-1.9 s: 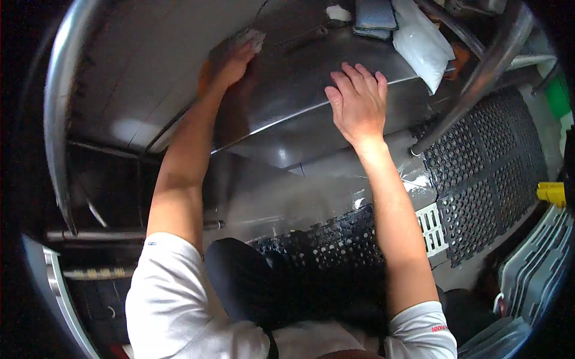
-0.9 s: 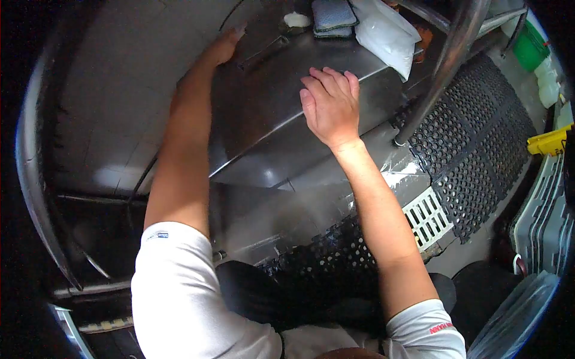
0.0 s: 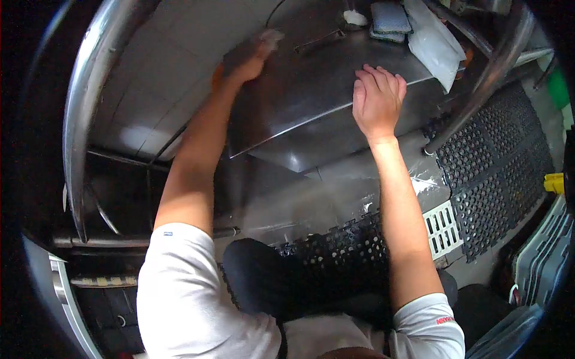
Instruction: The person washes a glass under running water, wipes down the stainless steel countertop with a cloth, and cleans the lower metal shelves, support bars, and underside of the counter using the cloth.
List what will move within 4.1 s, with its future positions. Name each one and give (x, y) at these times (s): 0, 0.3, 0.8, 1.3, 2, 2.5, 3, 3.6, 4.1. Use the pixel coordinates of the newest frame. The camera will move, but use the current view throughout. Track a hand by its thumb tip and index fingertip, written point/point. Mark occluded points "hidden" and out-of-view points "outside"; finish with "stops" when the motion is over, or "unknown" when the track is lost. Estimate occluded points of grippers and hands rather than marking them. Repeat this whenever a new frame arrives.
white cleaning cloth: (270, 38) (277, 37) (225, 58) (321, 64) (246, 67) (294, 45) (377, 46) (277, 105) (274, 69)
left hand: (267, 49)/(271, 38) (270, 49)/(271, 39) (232, 65)/(229, 60) (324, 83)/(324, 66) (250, 73)/(244, 66) (285, 72)/(290, 54) (399, 73)/(390, 50) (309, 131)/(287, 100) (293, 84)/(286, 66)
right hand: (357, 83)/(361, 73) (358, 82)/(361, 73) (357, 85)/(362, 75) (387, 123)/(390, 112) (408, 196)/(409, 188) (409, 198)/(410, 190) (392, 204)/(394, 192) (386, 202)/(387, 194) (375, 206)/(382, 196)

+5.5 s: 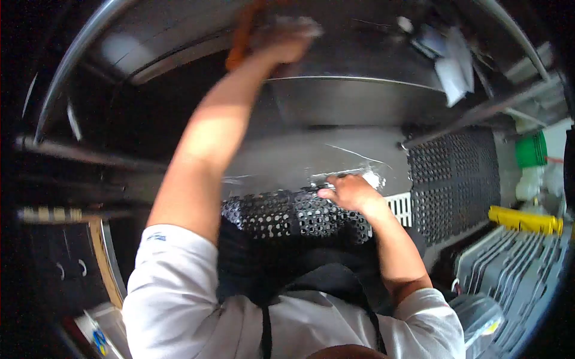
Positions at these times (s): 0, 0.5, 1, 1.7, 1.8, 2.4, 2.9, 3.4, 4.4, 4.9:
white cleaning cloth: (296, 27) (313, 46) (400, 91) (386, 90) (429, 100) (427, 111) (414, 116) (396, 118) (375, 124) (423, 109)
left hand: (305, 38)/(316, 29) (319, 69)/(335, 55) (383, 73)/(389, 52) (329, 65)/(332, 41) (329, 64)/(330, 41) (333, 63)/(331, 40) (334, 61)/(331, 38) (329, 56)/(325, 37) stops
right hand: (319, 192)/(331, 182) (336, 148)/(345, 132) (423, 106)/(414, 90) (366, 83)/(391, 85) (419, 91)/(427, 96) (423, 101)/(424, 103) (407, 108)/(408, 113) (395, 112)/(395, 117) (375, 120)/(375, 120) (416, 95)/(425, 100)

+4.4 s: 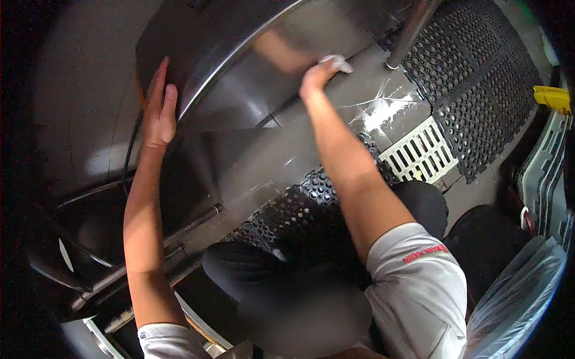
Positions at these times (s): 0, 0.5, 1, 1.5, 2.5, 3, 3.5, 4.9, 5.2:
white cleaning cloth: (337, 63) (364, 12) (298, 87) (337, 64) (251, 121) (225, 103) (213, 103) (330, 72) (255, 117)
left hand: (171, 82)/(164, 61) (170, 87)/(164, 61) (168, 87)/(162, 63) (168, 83)/(161, 61) (169, 84)/(162, 62) (163, 87)/(148, 66) (147, 93)/(134, 75) (163, 82)/(149, 62) (158, 82)/(142, 64)
right hand: (332, 59)/(336, 58) (336, 3)/outside (290, 83)/(300, 85) (339, 59)/(341, 60) (261, 108)/(243, 104) (197, 119)/(229, 97) (191, 125)/(203, 104) (324, 68)/(326, 68) (253, 109)/(244, 110)

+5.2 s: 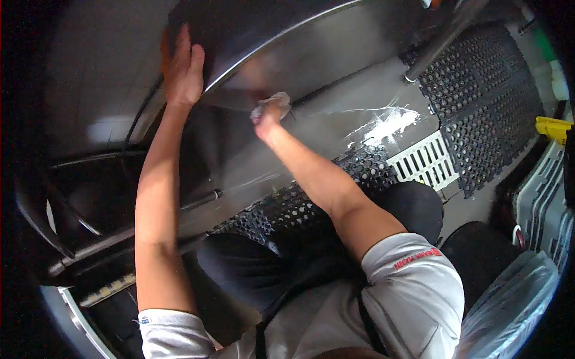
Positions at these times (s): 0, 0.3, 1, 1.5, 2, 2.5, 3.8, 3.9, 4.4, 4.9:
white cleaning cloth: (274, 105) (231, 113) (221, 184) (191, 174) (192, 197) (228, 184) (194, 125) (196, 111) (220, 98) (235, 92)
left hand: (199, 45)/(184, 26) (184, 77)/(167, 55) (199, 167)/(203, 148) (198, 178)/(203, 171) (187, 200)/(196, 203) (238, 181)/(233, 181) (205, 122)/(193, 126) (196, 110)/(195, 107) (223, 97)/(225, 88) (241, 97)/(242, 88)
right hand: (274, 97)/(265, 97) (225, 114)/(227, 102) (194, 155)/(213, 155) (204, 114)/(194, 127) (188, 169)/(175, 179) (200, 159)/(204, 155) (164, 73)/(181, 58) (173, 45)/(195, 27) (196, 45)/(218, 14) (191, 50)/(216, 18)

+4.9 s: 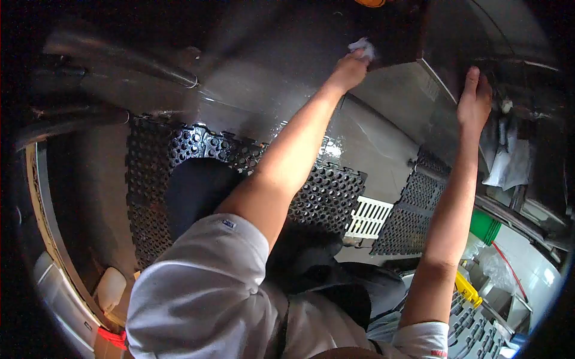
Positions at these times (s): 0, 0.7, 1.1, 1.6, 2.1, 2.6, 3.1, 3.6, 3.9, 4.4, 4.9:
white cleaning cloth: (363, 48) (416, 37) (381, 43) (401, 36) (399, 48) (412, 41) (385, 46) (348, 51) (373, 50) (357, 58) (343, 74)
left hand: (367, 61)/(368, 54) (411, 78)/(406, 51) (393, 69)/(385, 47) (402, 45)/(400, 31) (391, 47)/(398, 38) (405, 54)/(412, 39) (384, 48)/(385, 40) (354, 51)/(349, 58) (375, 63)/(377, 53) (362, 66)/(361, 61) (353, 88)/(345, 70)

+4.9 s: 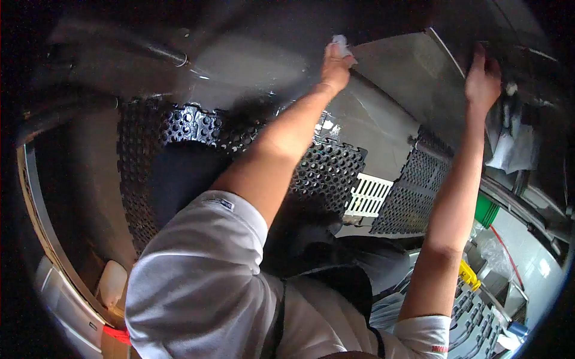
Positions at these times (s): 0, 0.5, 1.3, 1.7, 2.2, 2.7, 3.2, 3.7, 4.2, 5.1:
white cleaning cloth: (341, 47) (392, 34) (339, 50) (398, 95) (458, 112) (414, 100) (409, 108) (451, 143) (457, 129) (436, 135)
left hand: (352, 60)/(343, 42) (397, 54)/(386, 31) (344, 54)/(332, 45) (397, 65)/(399, 86) (479, 44)/(478, 10) (485, 56)/(489, 26) (486, 51)/(481, 20) (486, 55)/(479, 22) (481, 49)/(475, 18) (485, 55)/(481, 22)
right hand: (478, 46)/(485, 53) (478, 46)/(485, 53) (491, 57)/(491, 62) (394, 93)/(410, 84) (456, 91)/(460, 100) (426, 92)/(415, 91) (421, 111)/(413, 94) (461, 145)/(454, 133) (462, 119)/(460, 128) (444, 140)/(435, 127)

